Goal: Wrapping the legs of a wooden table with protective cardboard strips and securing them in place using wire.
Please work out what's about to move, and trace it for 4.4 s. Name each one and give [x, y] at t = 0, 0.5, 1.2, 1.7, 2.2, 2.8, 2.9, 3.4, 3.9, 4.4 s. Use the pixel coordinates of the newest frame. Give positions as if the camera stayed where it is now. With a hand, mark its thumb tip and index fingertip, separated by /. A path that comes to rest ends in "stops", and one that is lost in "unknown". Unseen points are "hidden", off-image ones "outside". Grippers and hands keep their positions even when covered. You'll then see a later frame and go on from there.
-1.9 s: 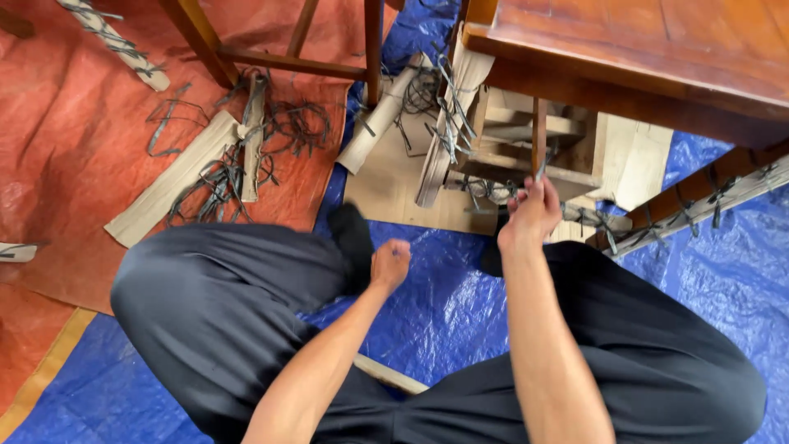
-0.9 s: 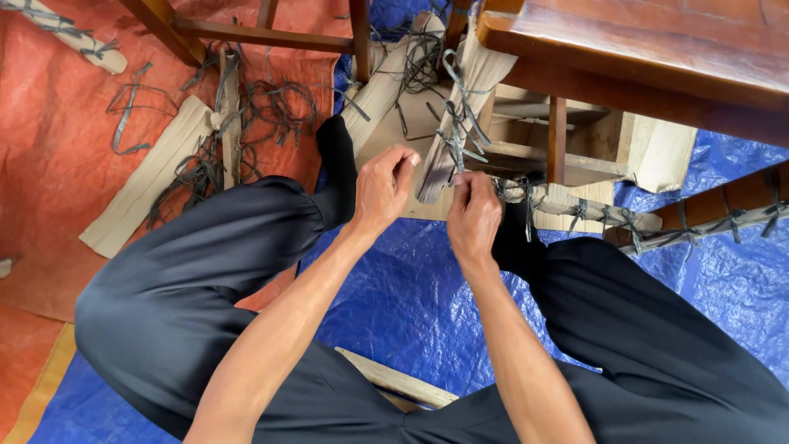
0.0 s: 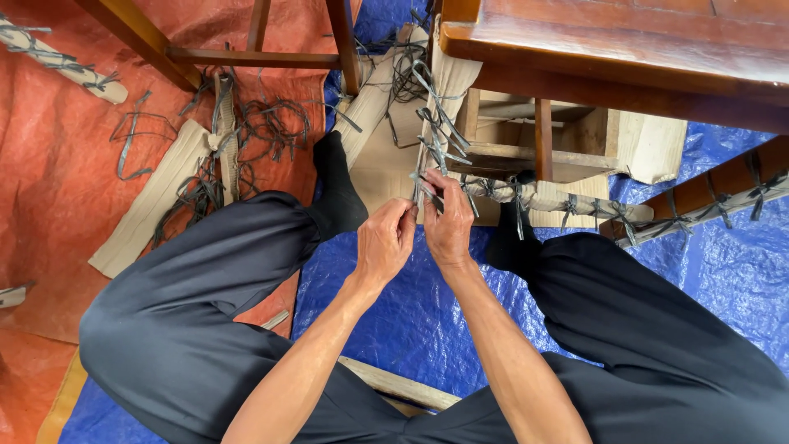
grey wire tie strip: [422, 191] [423, 184] [405, 178] [427, 182] [425, 165] [415, 160] [410, 159] [406, 150] [425, 163] [418, 182]
left hand: [411, 210]/[409, 210] [420, 202]/[418, 192] [360, 168]/[351, 145] [417, 170]/[411, 168] [385, 154]/[387, 153] [364, 149]/[368, 149] [352, 144]/[355, 144] [341, 130]/[328, 122] [415, 165]/[409, 155] [411, 159]/[409, 166]
right hand: [424, 186]/[431, 174] [420, 195]/[416, 175] [420, 176]/[418, 172] [422, 187]/[426, 178] [440, 178]/[440, 181] [440, 184]/[438, 185] [440, 183]/[438, 183] [444, 174]/[444, 178] [437, 170]/[442, 175] [423, 183]/[416, 187]

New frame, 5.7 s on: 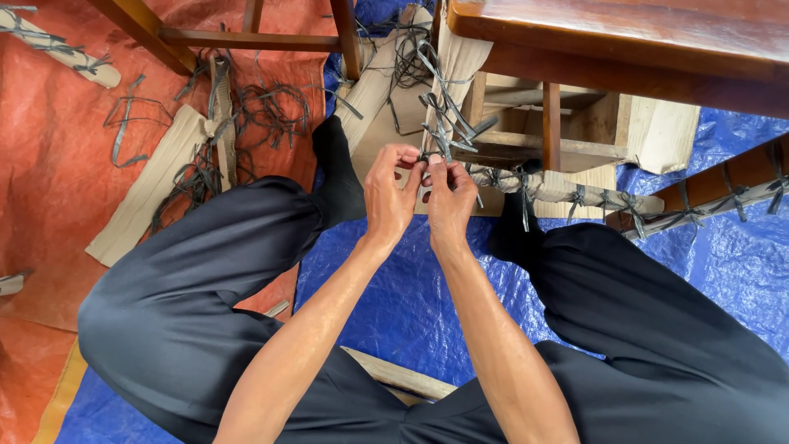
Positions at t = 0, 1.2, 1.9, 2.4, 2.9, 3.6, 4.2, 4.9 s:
grey wire tie strip: [344, 102] [344, 102] [344, 102] [322, 108] [381, 201] [427, 215] [454, 162] [434, 164]
left hand: [422, 165]/[414, 155] [335, 190]/[330, 182] [302, 128]/[301, 114] [315, 128]/[315, 116] [387, 208]/[396, 203] [380, 212]/[385, 202] [423, 130]/[430, 126] [409, 130]/[418, 132]
right hand: [436, 158]/[428, 169] [399, 253]/[395, 255] [399, 263]/[398, 268] [395, 265]/[394, 267] [405, 205]/[399, 201] [461, 210]/[451, 210] [460, 160]/[458, 155] [459, 171]/[462, 166]

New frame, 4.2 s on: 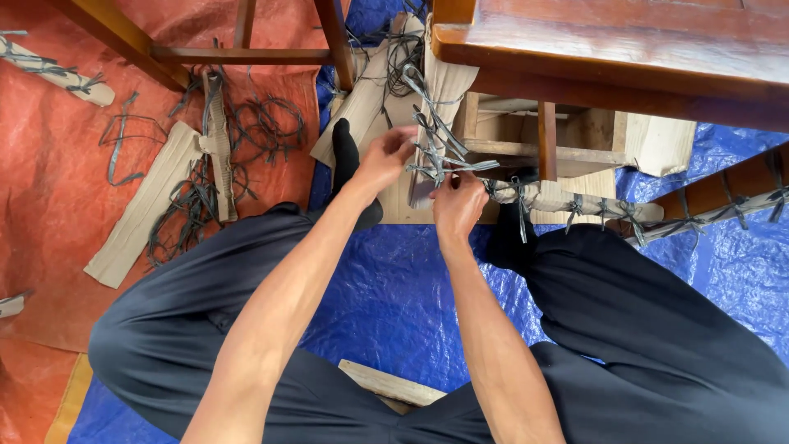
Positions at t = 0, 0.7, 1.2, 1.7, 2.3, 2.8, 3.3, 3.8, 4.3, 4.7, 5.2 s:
grey wire tie strip: [446, 170] [427, 173] [408, 188] [409, 197] [398, 193] [413, 194] [417, 192] [406, 175] [409, 169] [421, 179] [414, 187]
left hand: [412, 141]/[419, 136] [399, 141]/[408, 142] [388, 181]/[399, 177] [394, 205]/[396, 197] [407, 222]/[404, 211] [397, 190]/[406, 179] [414, 182]/[409, 198] [374, 158]/[374, 161] [378, 144]/[374, 147] [401, 164]/[402, 165] [411, 180]/[412, 183]
right hand: [450, 171]/[448, 166] [449, 181]/[452, 176] [432, 200]/[430, 193] [421, 201]/[417, 186] [411, 204]/[406, 186] [413, 202]/[408, 188] [414, 199]/[418, 197] [430, 196]/[429, 201] [422, 187]/[424, 189] [434, 187]/[433, 194] [412, 199]/[400, 206]

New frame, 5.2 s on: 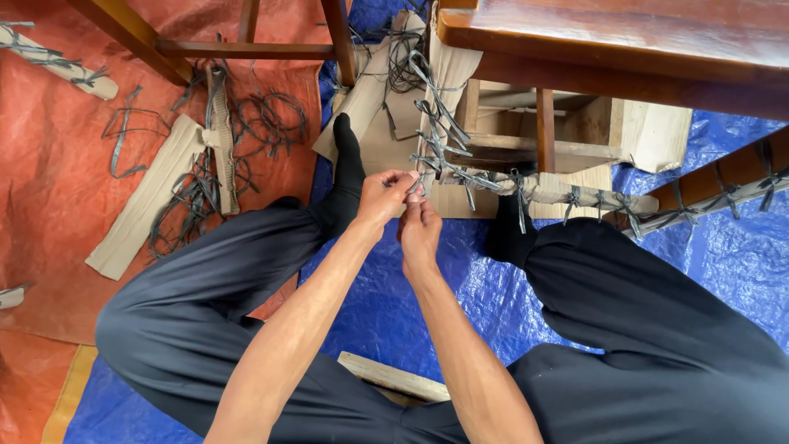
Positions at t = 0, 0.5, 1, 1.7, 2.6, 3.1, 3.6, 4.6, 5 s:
grey wire tie strip: [418, 184] [427, 183] [421, 189] [419, 178] [425, 177] [445, 189] stops
grey wire tie strip: hidden hidden hidden hidden hidden hidden [253, 166] [392, 231] [429, 235]
left hand: [416, 176]/[416, 180] [417, 184]/[420, 184] [417, 181]/[418, 183] [414, 178]/[413, 177] [398, 169]/[399, 173] [357, 181]/[357, 176] [280, 174]/[267, 162] [393, 254]/[397, 236] [396, 234]/[400, 221]
right hand: [416, 195]/[404, 202] [427, 188]/[432, 186] [426, 177]/[434, 181] [422, 183]/[425, 178] [445, 183]/[440, 185] [437, 205]/[432, 209] [395, 269]/[393, 270] [412, 224]/[404, 220] [457, 210]/[450, 208]

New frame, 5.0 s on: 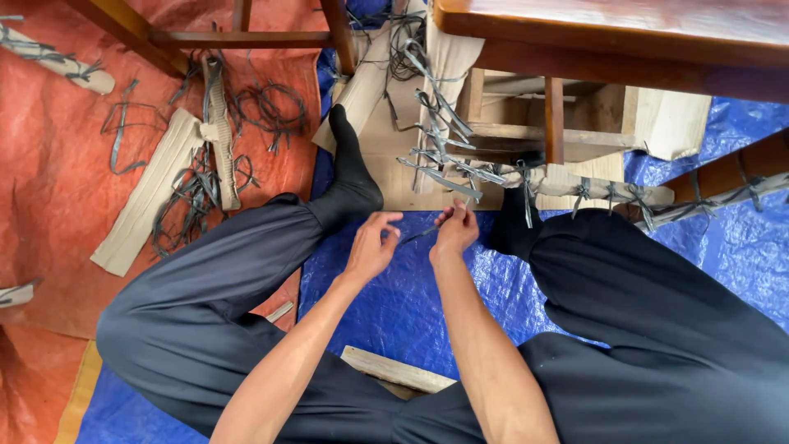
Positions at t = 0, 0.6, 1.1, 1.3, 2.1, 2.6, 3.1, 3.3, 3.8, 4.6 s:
grey wire tie strip: [432, 228] [436, 168] [426, 169] [424, 184] [424, 198] [423, 198] [424, 197] [425, 198] [430, 189] [424, 187]
left hand: [396, 229]/[400, 215] [422, 154]/[436, 125] [404, 156]/[403, 154] [403, 177]/[400, 177] [418, 210]/[415, 208] [417, 199]/[416, 200] [416, 190]/[412, 185] [419, 191]/[413, 186] [428, 184]/[427, 198] [404, 167]/[405, 172]
right hand: [459, 202]/[452, 200] [448, 165]/[449, 153] [452, 185]/[454, 181] [446, 191]/[446, 192] [431, 194]/[434, 188] [428, 202]/[423, 188] [428, 201]/[423, 192] [425, 203]/[426, 191] [431, 197]/[434, 194] [445, 195]/[446, 192]

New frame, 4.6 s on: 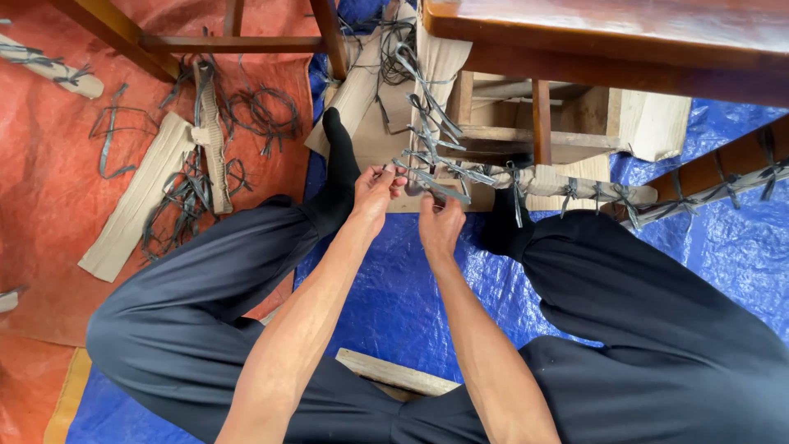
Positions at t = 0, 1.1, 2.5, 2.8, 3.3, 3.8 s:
left hand: [394, 167]/[394, 172] [408, 182]/[406, 182] [409, 190]/[410, 181] [408, 186]/[405, 183] [387, 190]/[383, 179] [363, 270]/[360, 256]
right hand: [433, 194]/[434, 192] [423, 191]/[421, 193] [420, 186]/[412, 190] [422, 186]/[414, 191] [429, 213]/[419, 219] [401, 245]/[395, 245]

